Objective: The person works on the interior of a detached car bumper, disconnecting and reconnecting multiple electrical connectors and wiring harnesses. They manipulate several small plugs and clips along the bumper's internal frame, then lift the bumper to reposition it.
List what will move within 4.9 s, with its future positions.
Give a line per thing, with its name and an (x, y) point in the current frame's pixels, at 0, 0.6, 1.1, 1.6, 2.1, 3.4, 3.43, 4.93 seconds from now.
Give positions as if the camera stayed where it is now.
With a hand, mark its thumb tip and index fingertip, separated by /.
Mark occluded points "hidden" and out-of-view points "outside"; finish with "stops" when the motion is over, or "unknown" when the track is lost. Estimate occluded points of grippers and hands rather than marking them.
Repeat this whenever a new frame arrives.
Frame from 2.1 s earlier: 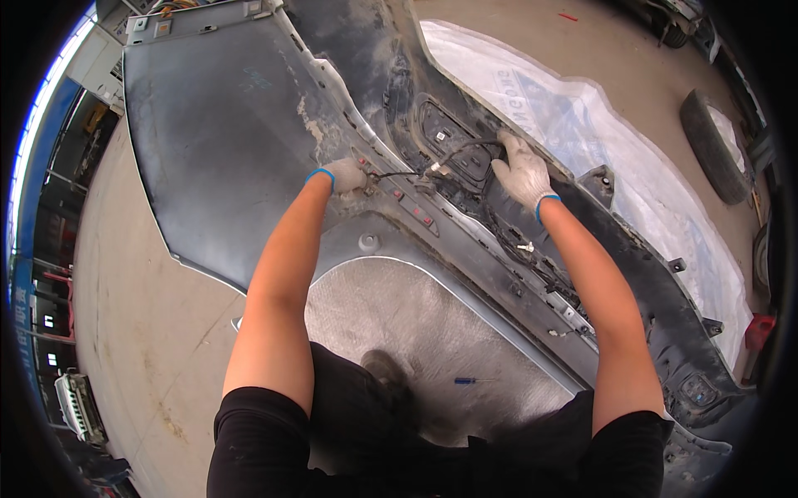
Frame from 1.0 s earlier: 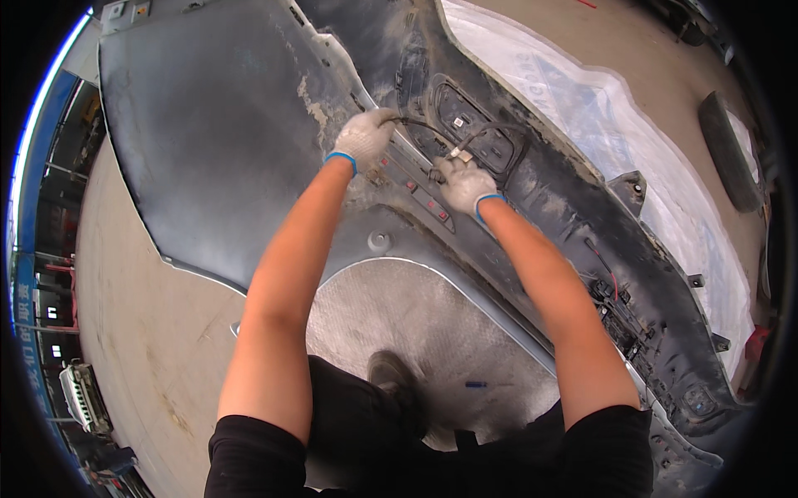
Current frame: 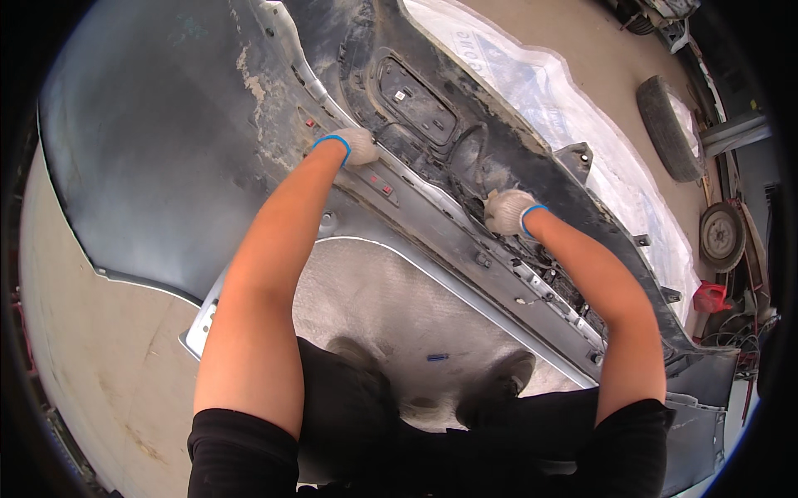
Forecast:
black wiring harness with connectors: (468, 199) (460, 218) (475, 208) (460, 234) (458, 231) (479, 228) (478, 228) (436, 200)
left hand: (368, 154)/(363, 157) (348, 142)/(336, 138) (351, 141)/(355, 132) (368, 154)/(376, 150) (373, 155)/(378, 149) (371, 160)/(378, 157) (372, 161)/(379, 157) (295, 137)/(296, 135)
right hand: (490, 223)/(492, 216) (474, 233)/(476, 227) (527, 244)/(524, 234) (534, 261)/(529, 257) (474, 239)/(474, 233) (494, 218)/(487, 219) (496, 215)/(488, 216) (383, 165)/(393, 161)

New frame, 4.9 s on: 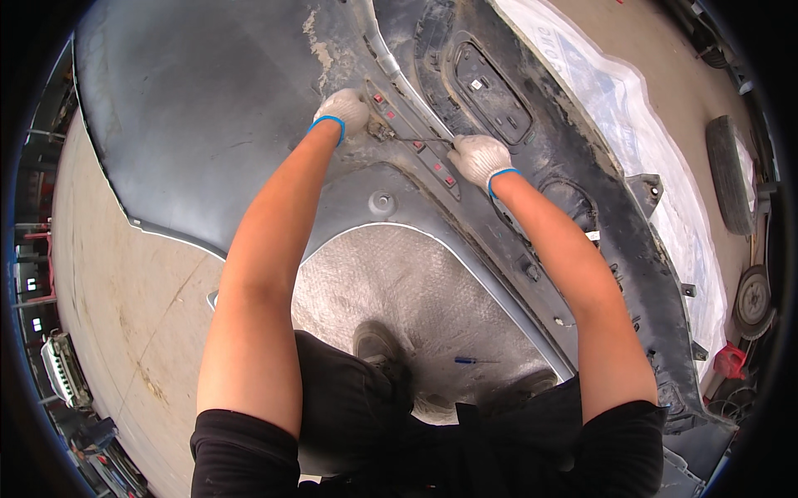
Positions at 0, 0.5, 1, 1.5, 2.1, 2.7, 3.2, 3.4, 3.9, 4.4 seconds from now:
black wiring harness with connectors: (499, 199) (508, 194) (508, 209) (519, 206) (525, 215) (525, 220) (526, 224) (523, 223) (527, 224) (504, 204)
left hand: (360, 110)/(361, 107) (364, 77)/(366, 75) (323, 262)/(327, 253) (339, 296)/(345, 301) (342, 282)/(348, 287) (337, 286)/(343, 291) (332, 290)/(337, 296) (318, 312)/(322, 319) (204, 239)/(211, 229) (335, 170)/(338, 147)
right hand: (450, 153)/(461, 150) (413, 140)/(405, 127) (409, 172)/(400, 162) (403, 156)/(406, 154) (410, 162)/(420, 167) (400, 155)/(411, 160) (403, 152)/(409, 154) (397, 155)/(406, 156) (394, 154)/(404, 155) (373, 153)/(380, 155)

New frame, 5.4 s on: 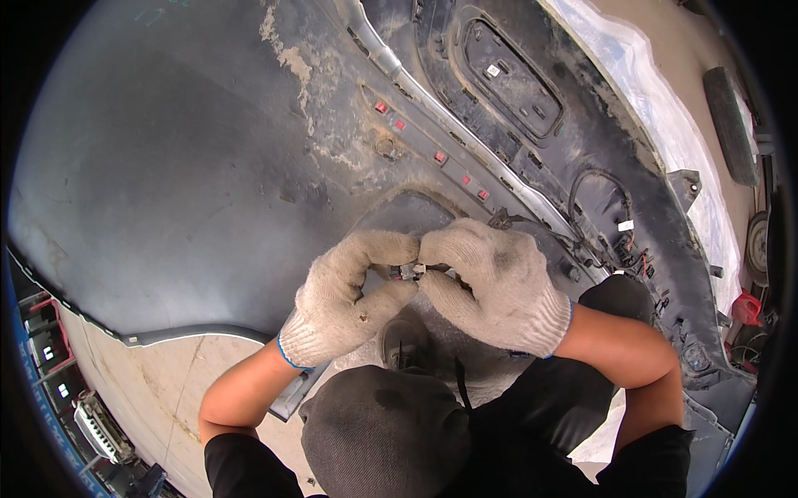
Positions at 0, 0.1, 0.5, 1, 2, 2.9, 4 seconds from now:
left hand: (407, 290)/(406, 255) (410, 292)/(408, 258) (419, 299)/(416, 265) (437, 310)/(441, 276) (387, 219)/(383, 179) (369, 156)/(363, 145) (370, 156)/(366, 153)
right hand: (431, 278)/(434, 256) (431, 278)/(435, 257) (434, 281)/(433, 262) (450, 284)/(430, 277) (432, 206)/(434, 206) (410, 161)/(414, 168) (406, 163)/(409, 170)

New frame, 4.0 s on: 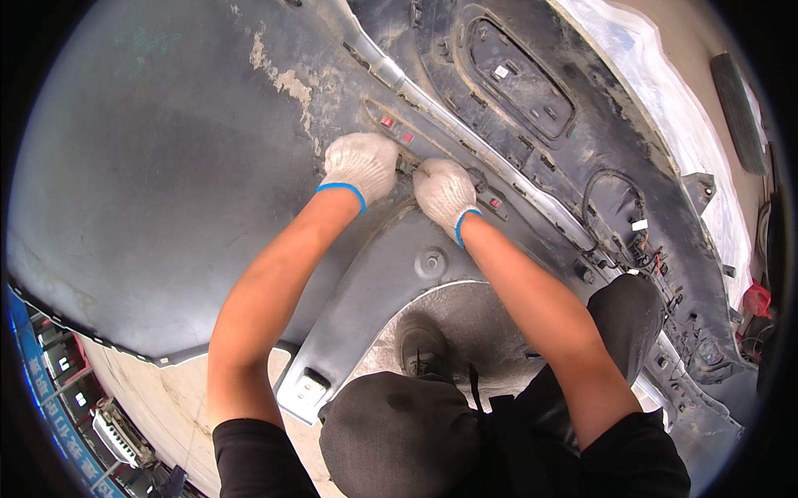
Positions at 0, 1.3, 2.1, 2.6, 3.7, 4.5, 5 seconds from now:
black wiring harness with connectors: (589, 247) (590, 244) (587, 224) (586, 219) (584, 203) (587, 198) (593, 250)
left hand: (380, 167)/(375, 163) (381, 170)/(376, 163) (388, 175)/(377, 161) (449, 169)/(450, 157) (476, 156)/(483, 152) (477, 159)/(479, 155) (489, 174)/(495, 162)
right hand: (417, 171)/(421, 177) (419, 172)/(422, 177) (488, 169)/(483, 165) (490, 186)/(499, 178) (507, 170)/(509, 167) (507, 178)/(507, 176) (566, 205)/(574, 185)

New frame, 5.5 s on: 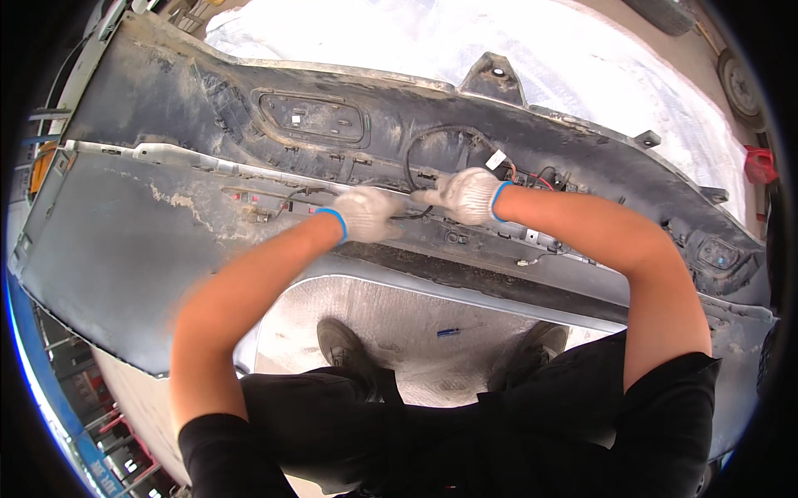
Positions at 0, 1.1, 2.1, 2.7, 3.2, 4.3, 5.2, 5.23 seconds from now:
black wiring harness with connectors: (421, 207) (437, 205) (437, 211) (435, 211) (438, 216) (415, 207) (417, 193) (416, 192)
left hand: (391, 227)/(391, 210) (421, 217)/(424, 209) (421, 217)/(421, 209) (420, 218)/(420, 210) (421, 219)/(417, 210) (392, 147)/(377, 112) (278, 121)/(291, 120) (278, 121)/(289, 119)
right hand: (456, 203)/(425, 197) (466, 208)/(463, 201) (458, 222)/(465, 215) (461, 222)/(466, 216) (465, 229)/(468, 224) (418, 126)/(424, 119) (421, 206)/(422, 179) (421, 206)/(421, 179)

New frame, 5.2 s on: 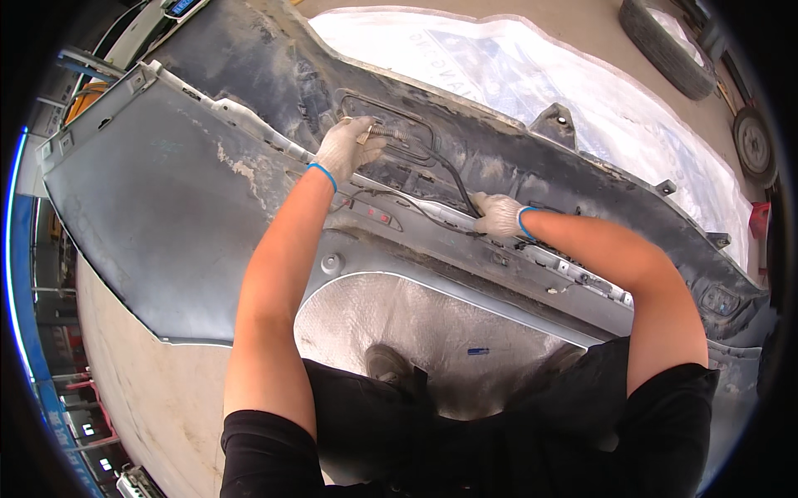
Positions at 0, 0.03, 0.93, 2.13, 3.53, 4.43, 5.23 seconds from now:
left hand: (365, 120)/(372, 123) (365, 120)/(371, 122) (380, 128)/(386, 127) (406, 124)/(414, 120) (385, 173)/(387, 163) (273, 153)/(274, 152) (368, 129)/(372, 131)
right hand: (474, 226)/(476, 203) (474, 226)/(475, 204) (469, 196)/(476, 173) (433, 158)/(437, 170) (438, 160)/(454, 151) (432, 159)/(447, 144) (428, 179)/(445, 159)

